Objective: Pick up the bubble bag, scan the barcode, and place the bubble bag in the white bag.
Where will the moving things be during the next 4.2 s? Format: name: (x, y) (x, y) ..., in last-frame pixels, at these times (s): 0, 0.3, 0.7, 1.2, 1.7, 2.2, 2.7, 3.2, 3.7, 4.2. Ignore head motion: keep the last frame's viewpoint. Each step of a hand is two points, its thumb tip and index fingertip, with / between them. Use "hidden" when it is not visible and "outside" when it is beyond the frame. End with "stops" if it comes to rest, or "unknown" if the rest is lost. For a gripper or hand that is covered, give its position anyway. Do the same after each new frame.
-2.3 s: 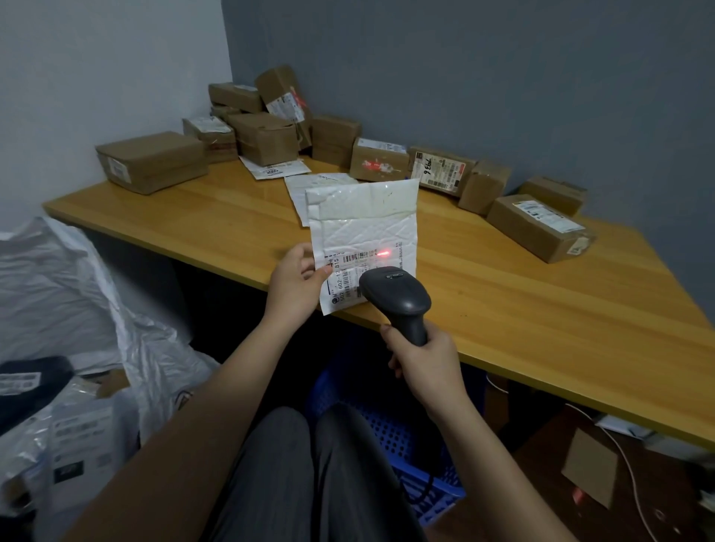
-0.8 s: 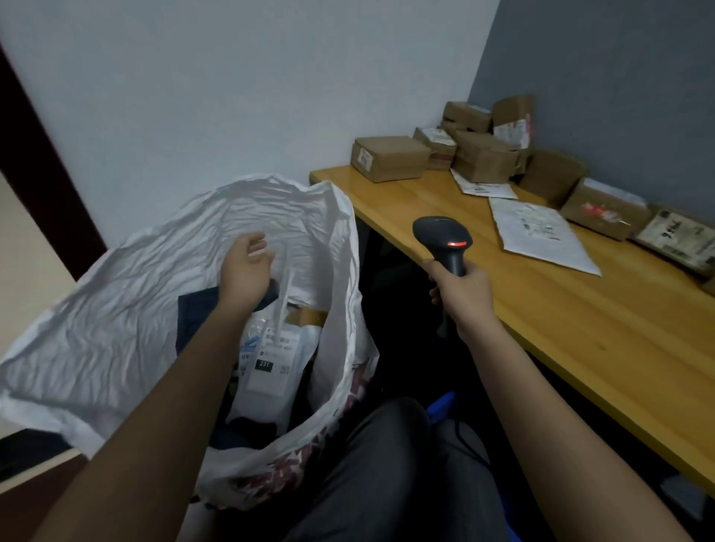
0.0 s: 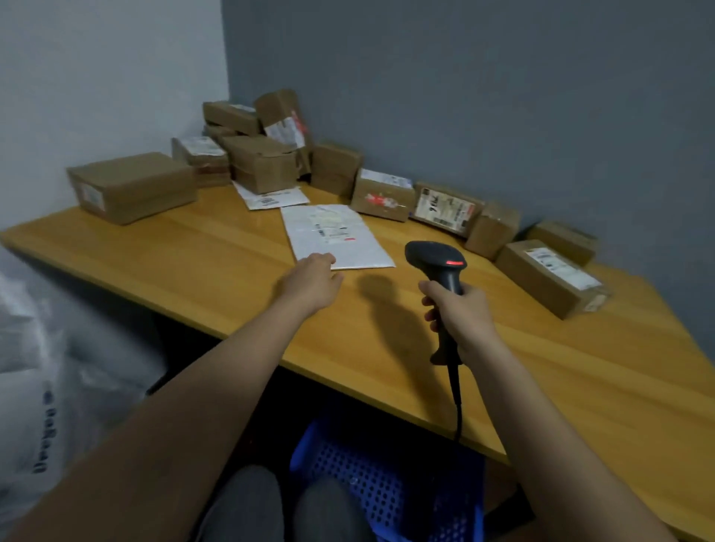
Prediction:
black barcode scanner: (439, 272) (469, 278) (497, 314) (506, 342) (504, 333) (490, 336) (492, 346) (492, 341) (485, 352) (497, 346)
large white bubble bag: (332, 235) (340, 236) (383, 284) (391, 332) (353, 297) (425, 388) (433, 382) (409, 297) (418, 292) (432, 288)
left hand: (342, 269)/(332, 255) (369, 274)/(352, 261) (397, 320)/(388, 323) (374, 365)/(344, 323) (394, 343)/(381, 327) (383, 363)/(354, 358) (389, 351)/(382, 331) (351, 298)/(347, 289) (362, 267)/(358, 252) (372, 265)/(369, 250)
right hand: (420, 280)/(427, 287) (450, 287)/(455, 294) (475, 323)/(480, 331) (482, 355)/(487, 362) (481, 346)/(484, 351) (468, 351)/(472, 357) (472, 370)/(474, 375) (469, 370)/(476, 382) (482, 389)/(499, 389) (506, 382)/(510, 382)

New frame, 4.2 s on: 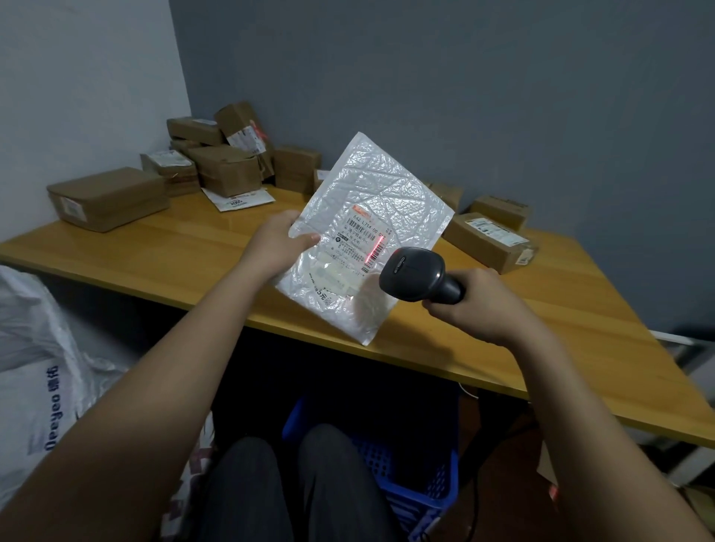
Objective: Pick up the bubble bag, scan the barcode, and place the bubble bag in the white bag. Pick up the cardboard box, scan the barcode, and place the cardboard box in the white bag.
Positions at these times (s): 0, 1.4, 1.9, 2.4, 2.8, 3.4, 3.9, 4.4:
black barcode scanner: (418, 278) (126, 252) (74, 302) (192, 271) (326, 199) (377, 153) (391, 162) (396, 181)
large white bubble bag: (361, 237) outside outside outside stops
small cardboard box with red tape: (321, 178) (321, 178) (321, 178) (321, 178) (321, 178) (336, 165) (346, 172) (345, 191)
left hand: (319, 231)/(317, 221) outside outside outside (241, 210)/(238, 208) (330, 181)/(321, 165) (353, 193)/(341, 178) (356, 234)/(323, 207)
right hand: (427, 304)/(430, 304) (124, 288)/(144, 292) (74, 331)/(95, 335) (186, 298)/(206, 305) (312, 214)/(320, 221) (369, 164)/(374, 167) (384, 173)/(387, 173) (387, 191)/(391, 196)

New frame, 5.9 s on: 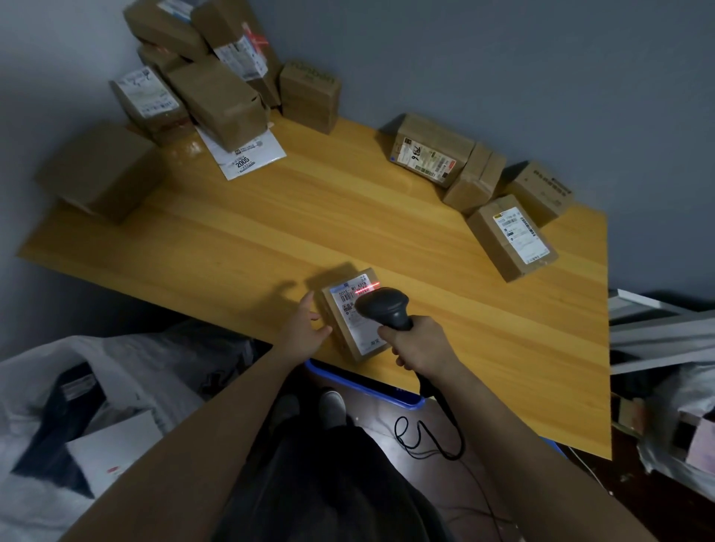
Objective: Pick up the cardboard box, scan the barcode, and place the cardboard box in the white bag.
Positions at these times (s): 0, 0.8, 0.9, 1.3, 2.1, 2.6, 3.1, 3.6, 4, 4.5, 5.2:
black barcode scanner: (387, 310) (404, 275) (405, 274) (375, 242) (131, 334) (158, 324) (252, 270) (320, 126) (294, 77) (315, 91) (327, 104)
small cardboard box with red tape: (357, 315) (363, 315) (364, 313) (320, 287) (45, 440) (95, 437) (68, 439) stops
left hand: (331, 328)/(309, 291) (350, 304)/(336, 306) (350, 305)/(341, 306) (312, 298)/(276, 283) outside (27, 465)/outside (110, 323)/(119, 317) (233, 186)/(227, 184) (236, 125)/(222, 119) (252, 128)/(242, 92) (237, 115)/(234, 115)
right hand: (381, 330)/(387, 341) (391, 300)/(395, 296) (391, 299)/(396, 296) (359, 271)/(365, 265) (135, 369)/(153, 358) (161, 358)/(169, 351) (248, 302)/(256, 298) (321, 156)/(322, 156) (294, 105)/(295, 104) (310, 112)/(314, 113) (319, 124)/(322, 127)

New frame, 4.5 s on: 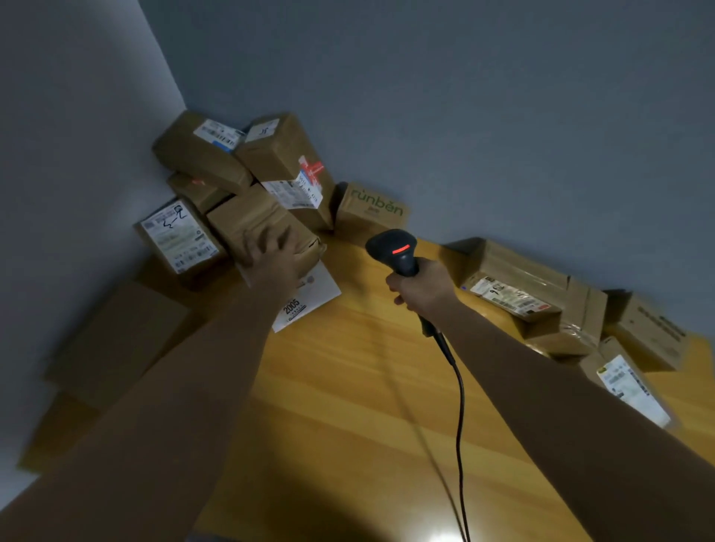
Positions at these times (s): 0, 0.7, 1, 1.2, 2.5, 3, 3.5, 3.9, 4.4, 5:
black barcode scanner: (395, 253) (414, 273) (441, 300) (469, 342) (505, 483) (465, 526) (487, 497) (504, 498) (489, 490) (462, 506)
cardboard box marked 5-3: (266, 232) (284, 260) (313, 320) (356, 369) (413, 498) (372, 487) (377, 484) (365, 502) (409, 514) (419, 512)
left hand: (306, 273)/(293, 228) (297, 282)/(293, 280) (299, 290)/(299, 282) (317, 332)/(325, 331) (386, 479)/(351, 432) (362, 525)/(342, 456) (356, 473)/(414, 445) (327, 510)/(367, 431) (397, 495)/(384, 486) (363, 500)/(352, 485)
right hand: (391, 280)/(392, 276) (405, 301)/(405, 299) (424, 328)/(426, 324) (447, 372)/(450, 368) (489, 522)/(490, 510) outside (480, 534)/(482, 529) (495, 530)/(498, 529) (481, 527)/(483, 523) outside

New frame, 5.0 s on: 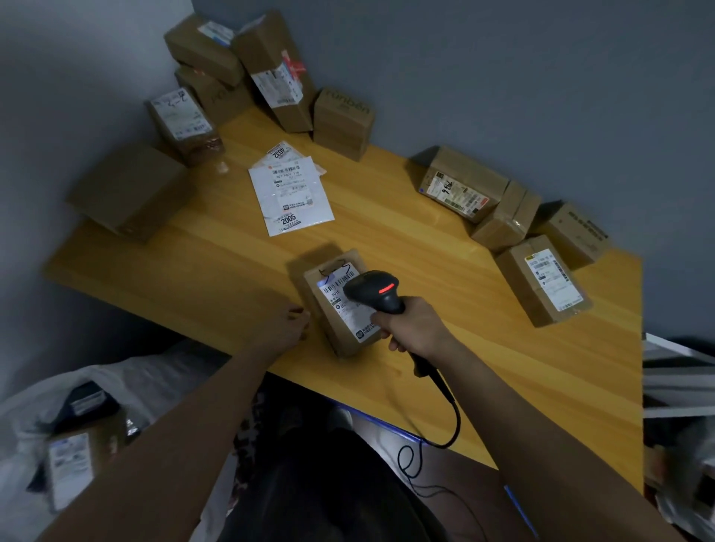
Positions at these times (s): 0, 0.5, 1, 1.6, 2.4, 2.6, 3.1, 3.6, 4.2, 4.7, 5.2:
black barcode scanner: (377, 293) (370, 295) (393, 275) (343, 284) (146, 381) (151, 384) (192, 376) (343, 307) (615, 326) (611, 341) (567, 351)
cardboard box marked 5-3: (346, 302) (346, 302) (350, 301) (295, 320) outside (97, 499) (127, 448) stops
long cardboard box with yellow-marked label: (544, 280) (544, 280) (544, 280) (544, 280) (544, 280) (544, 280) (544, 280) (544, 280) (544, 280) (547, 277) (485, 318)
left hand: (308, 310)/(303, 309) (305, 312)/(301, 309) (337, 301)/(324, 298) (286, 322)/(249, 318) outside (56, 522)/(12, 525) (39, 482)/(52, 478) (222, 323)/(224, 323) (514, 311)/(505, 302) (530, 313)/(564, 292) (461, 353)/(492, 337)
right hand: (377, 318)/(378, 324) (370, 319)/(374, 326) (387, 295)/(391, 296) (330, 308)/(338, 304) (148, 415)/(170, 401) (152, 416)/(170, 411) (188, 408)/(201, 404) (339, 336)/(342, 340) (596, 343)/(592, 346) (591, 351)/(589, 355) (551, 369)/(550, 372)

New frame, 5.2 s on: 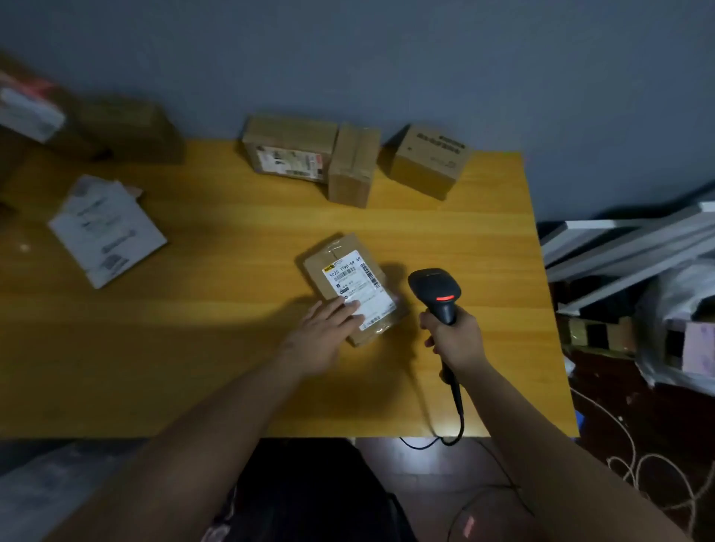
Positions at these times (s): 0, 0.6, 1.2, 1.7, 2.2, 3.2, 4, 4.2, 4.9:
black barcode scanner: (437, 294) (260, 343) (224, 369) (213, 379) (210, 379) (260, 352) outside outside outside
long cardboard box with yellow-marked label: (354, 288) (196, 385) (181, 360) (179, 362) (177, 364) (203, 380) outside outside outside
left hand: (333, 339)/(363, 307) (187, 442)/(194, 397) (178, 413)/(142, 375) (173, 427)/(130, 389) (180, 423)/(124, 385) (202, 424)/(154, 410) outside outside outside
right hand: (424, 320)/(427, 322) (271, 370)/(273, 366) (238, 393)/(248, 392) (231, 404)/(239, 403) (228, 403)/(233, 405) (268, 380)/(274, 383) outside outside (18, 512)/(27, 518)

